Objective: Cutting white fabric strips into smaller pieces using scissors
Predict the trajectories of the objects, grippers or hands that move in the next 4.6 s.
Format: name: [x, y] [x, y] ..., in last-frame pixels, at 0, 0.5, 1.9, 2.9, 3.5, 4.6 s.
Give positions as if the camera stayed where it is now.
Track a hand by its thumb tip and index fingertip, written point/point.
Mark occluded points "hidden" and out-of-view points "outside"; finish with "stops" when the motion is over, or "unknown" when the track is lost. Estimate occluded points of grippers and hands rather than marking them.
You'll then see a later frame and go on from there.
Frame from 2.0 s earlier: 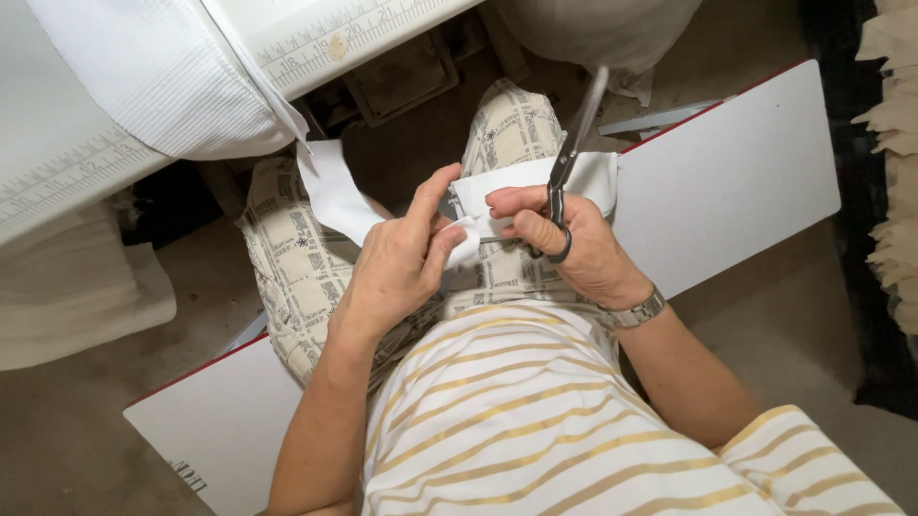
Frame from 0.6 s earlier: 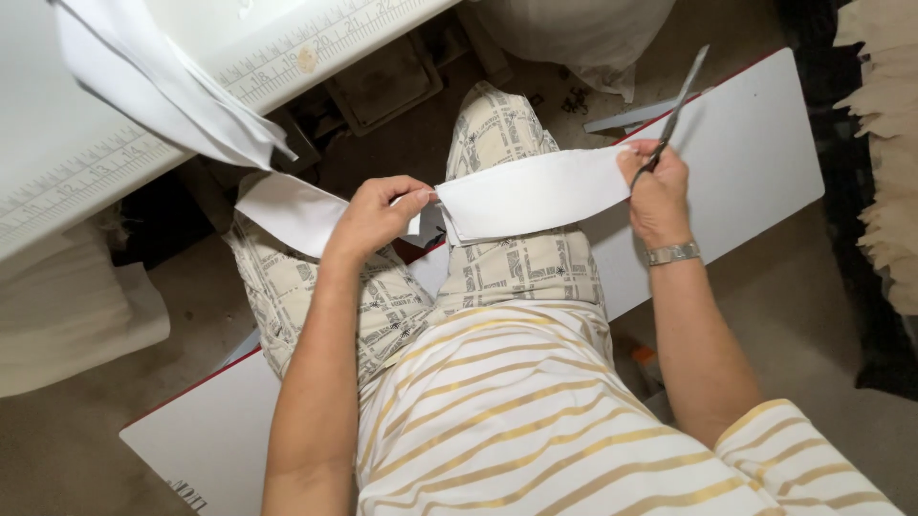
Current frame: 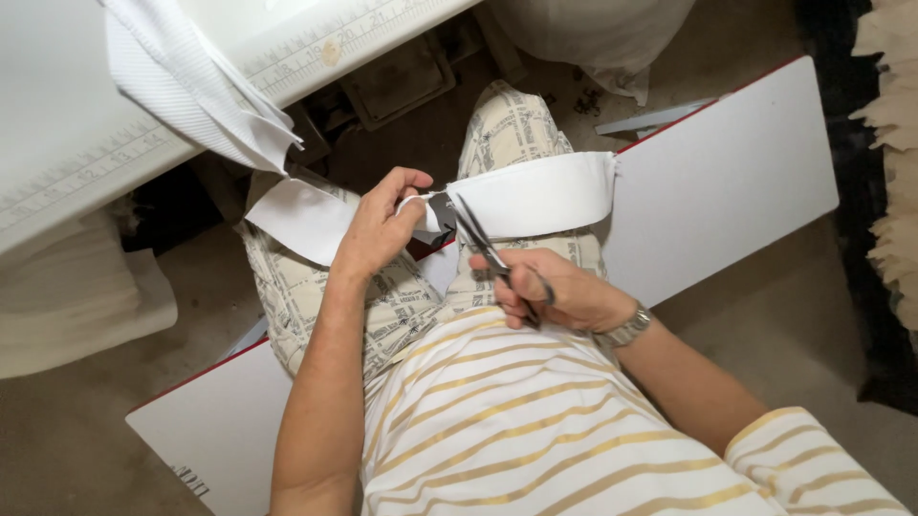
black metal scissors: [491, 255] [481, 183] [782, 159] [668, 123] [489, 251] [726, 157]
white fabric piece: [316, 222] [335, 219] [570, 278] [535, 191] stops
white fabric piece: [201, 86] [201, 86] [289, 225] [333, 182] [338, 177] [551, 256]
left hand: [422, 207]/[430, 185] [442, 241]/[425, 159] [393, 340]/[410, 338] [420, 195]/[430, 194] [425, 205]/[426, 205] [408, 308]/[418, 322]
right hand: [521, 262]/[477, 264] [453, 241]/[464, 198] [697, 222]/[695, 215] [627, 155]/[639, 145] [506, 243]/[472, 255] [657, 186]/[663, 178]

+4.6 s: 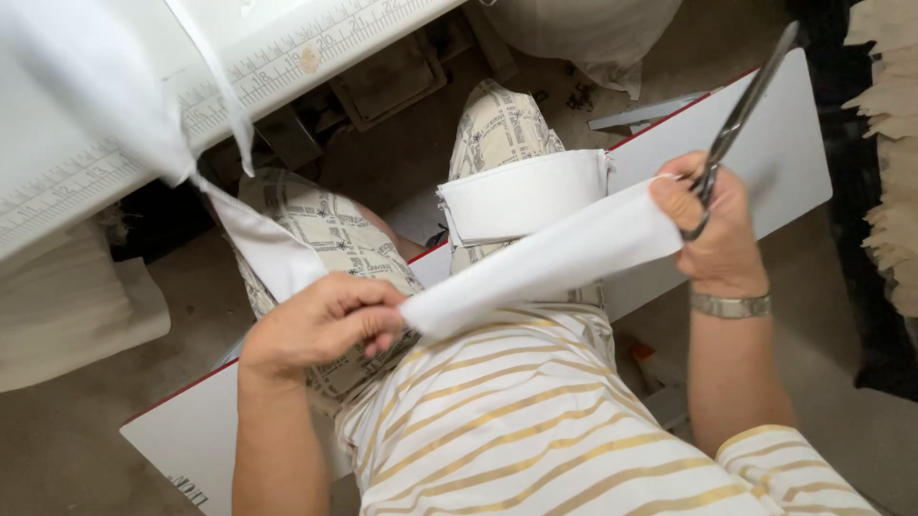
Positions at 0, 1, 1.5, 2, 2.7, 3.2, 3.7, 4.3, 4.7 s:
black metal scissors: [721, 149] [544, 217] [450, 206] [504, 154] [623, 155] [677, 144] [683, 167] [648, 139] [649, 123]
white fabric piece: [545, 258] [510, 175] [510, 175] [510, 175] [510, 175] [510, 175] [510, 175] hidden hidden
white fabric piece: [273, 251] [300, 215] [297, 213] [416, 235] [492, 245] [528, 215] [525, 219] [515, 206] [515, 192]
white fabric piece: hidden hidden hidden hidden [162, 136] [265, 194] [262, 209] [291, 213] [300, 201]
left hand: [402, 315]/[413, 329] [419, 188]/[414, 187] [413, 199]/[402, 185] [419, 221]/[423, 226] [398, 269]/[415, 277] [398, 252]/[404, 259] [386, 247]/[388, 242] [409, 215]/[412, 216] [412, 196]/[416, 194]
right hand: [652, 181]/[657, 173] [547, 216]/[523, 208] [427, 224]/[435, 215] [472, 207]/[482, 196] [575, 225]/[578, 220] [637, 199]/[636, 192] [624, 216]/[631, 192] [610, 171]/[620, 161] [607, 151]/[617, 147]

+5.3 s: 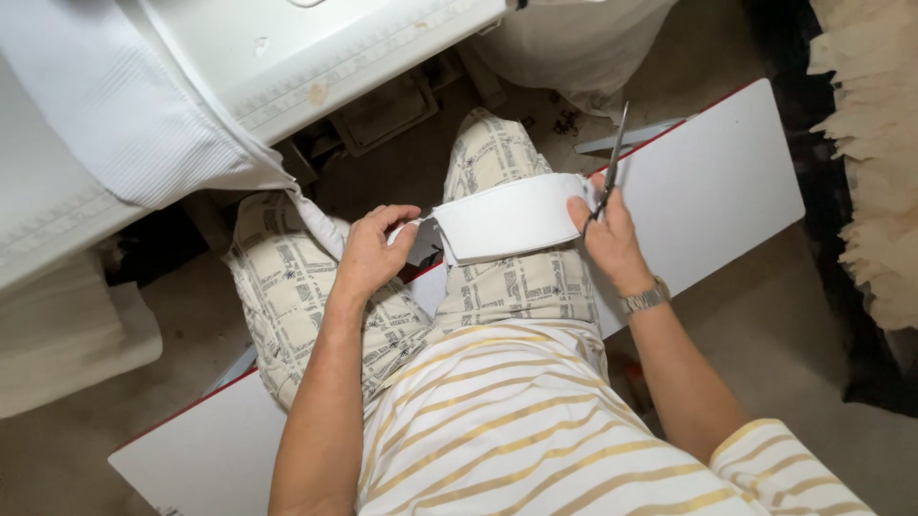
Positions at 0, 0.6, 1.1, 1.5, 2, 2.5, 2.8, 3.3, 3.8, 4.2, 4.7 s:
black metal scissors: [610, 175] [461, 257] [503, 219] [729, 173] [680, 149] [595, 176] [578, 177] [441, 238] [523, 221] [682, 195] [686, 155]
white fabric piece: [324, 229] [328, 218] [344, 262] [560, 279] [544, 216] [508, 217] stops
white fabric piece: hidden hidden hidden [297, 226] [316, 214] [292, 209] [293, 212] [279, 216] [327, 248] [506, 265] [537, 236]
white fabric piece: hidden hidden hidden hidden hidden hidden hidden hidden hidden [204, 153] [306, 200]
left hand: [417, 230]/[421, 219] [417, 233]/[422, 232] [453, 262]/[464, 240] [420, 318]/[436, 320] [443, 229]/[448, 239] [422, 218]/[413, 214] [408, 220]/[407, 216] [406, 225]/[397, 225] [474, 270]/[474, 275] [390, 287]/[404, 282] [403, 271]/[411, 275]
right hand: [570, 204]/[591, 179] [473, 258]/[448, 267] [468, 259]/[477, 243] [665, 220]/[671, 205] [632, 171]/[646, 168] [557, 209]/[572, 184] [542, 236]/[574, 167] [445, 236]/[441, 259] [489, 273]/[499, 260] [628, 241]/[635, 227] [643, 201]/[642, 188]

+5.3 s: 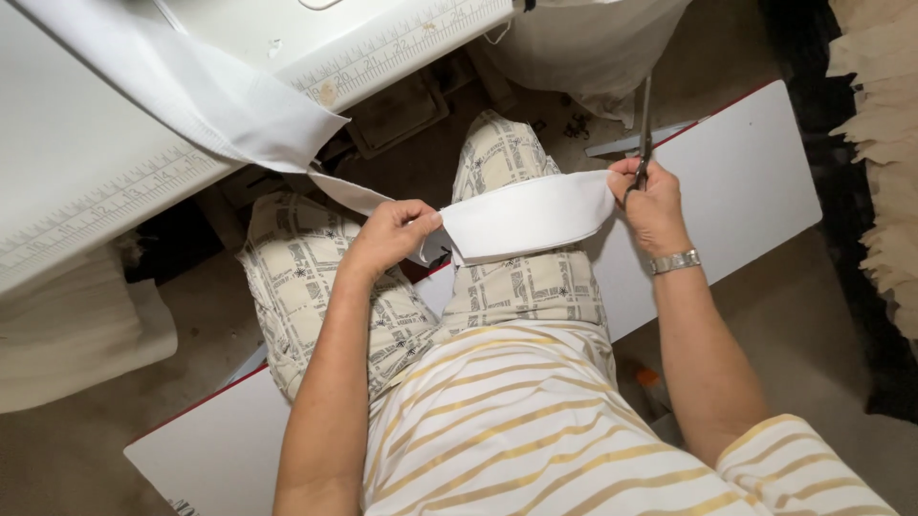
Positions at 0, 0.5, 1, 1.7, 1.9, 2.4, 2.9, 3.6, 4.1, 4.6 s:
black metal scissors: [645, 143] [516, 264] [467, 233] [492, 219] [548, 214] [737, 174] [667, 149] [611, 181] [453, 246] [503, 201]
white fabric piece: [359, 198] [350, 202] [360, 209] [363, 230] [441, 288] [576, 243] [533, 214] [516, 204] stops
white fabric piece: hidden hidden hidden hidden hidden [317, 226] [329, 218] [317, 210] [321, 208] [419, 286]
left hand: [437, 221]/[439, 228] [424, 228]/[425, 225] [425, 247]/[426, 240] [463, 267]/[458, 215] [459, 274]/[469, 267] [431, 294]/[440, 301] [430, 221]/[436, 218] [414, 219]/[412, 218] [411, 231]/[414, 233] [443, 258]/[448, 265]
right hand: [610, 175]/[616, 166] [543, 263]/[498, 264] [448, 284]/[453, 249] [464, 269]/[468, 252] [507, 247]/[511, 238] [684, 199]/[690, 191] [626, 172]/[637, 168] [574, 221]/[603, 169] [459, 253]/[452, 271] [472, 243]/[481, 236]

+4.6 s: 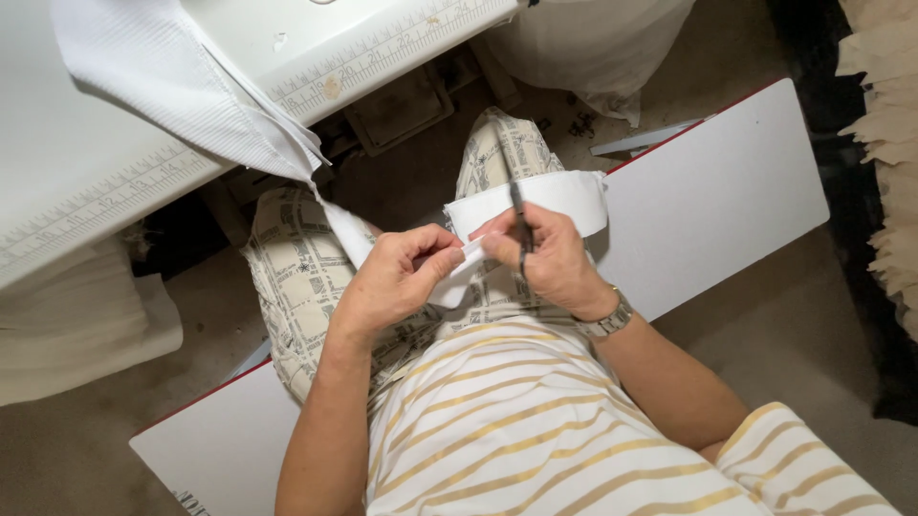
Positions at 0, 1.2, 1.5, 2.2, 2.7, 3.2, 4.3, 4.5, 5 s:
black metal scissors: [516, 204] [652, 165] [519, 258] [474, 204] [587, 211] [509, 251] [660, 155] [668, 155] [622, 190]
white fabric piece: [445, 280] [531, 210] [530, 200] [530, 200] [530, 200] [530, 200] hidden hidden hidden
white fabric piece: hidden [328, 218] [312, 218] [336, 217] [436, 213] [506, 293] [556, 208] [559, 204] [541, 196]
left hand: [457, 258]/[461, 265] [436, 219]/[440, 217] [421, 231]/[425, 221] [451, 239]/[460, 218] [417, 260]/[431, 262] [454, 297]/[464, 295] [443, 216]/[448, 219] [438, 213]/[443, 216] [428, 219]/[428, 216]
right hand: [485, 245]/[494, 238] [615, 195]/[644, 173] [546, 253]/[504, 259] [453, 254]/[462, 235] [555, 255]/[548, 229] [504, 291]/[501, 282] [620, 180]/[633, 172] [618, 177]/[634, 167] [593, 221]/[606, 185]

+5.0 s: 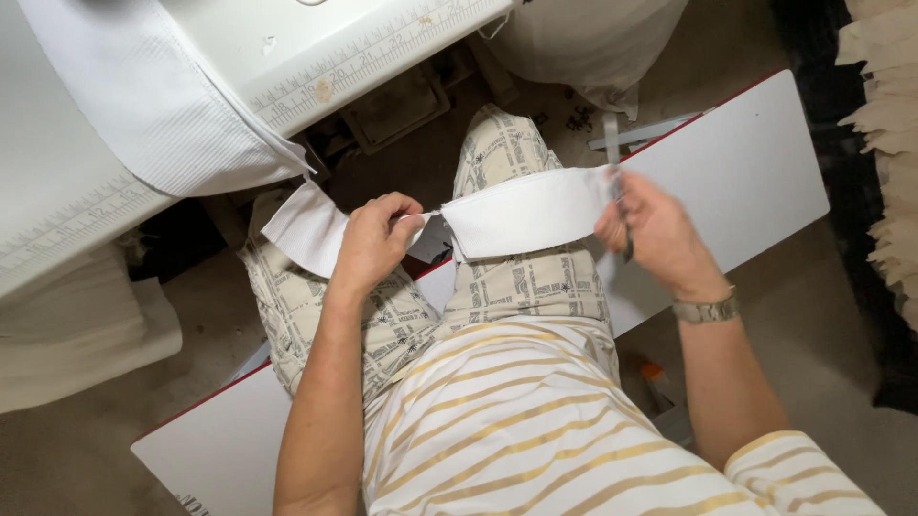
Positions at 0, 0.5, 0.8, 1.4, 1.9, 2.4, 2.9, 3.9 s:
black metal scissors: [617, 186] [465, 246] [468, 215] [569, 216] [581, 325] [557, 322] [566, 303] [717, 168]
white fabric piece: [313, 232] [318, 233] [341, 237] [466, 246] [461, 223] [475, 209] [472, 207] [572, 257]
white fabric piece: hidden [149, 124] [149, 124] [149, 124] [149, 124] [149, 124] [149, 124] [282, 219]
left hand: [420, 222]/[420, 218] [415, 227]/[421, 209] [448, 252]/[445, 209] [411, 247]/[419, 251] [411, 267]/[426, 277] [447, 240]/[418, 269] [449, 233]/[422, 256] [419, 296]/[429, 299]
right hand: [588, 219]/[601, 181] [463, 269]/[448, 263] [456, 275]/[460, 248] [529, 254]/[529, 233] [544, 271]/[551, 253] [546, 254]/[567, 264] [552, 235]/[545, 227] [660, 217]/[662, 203]

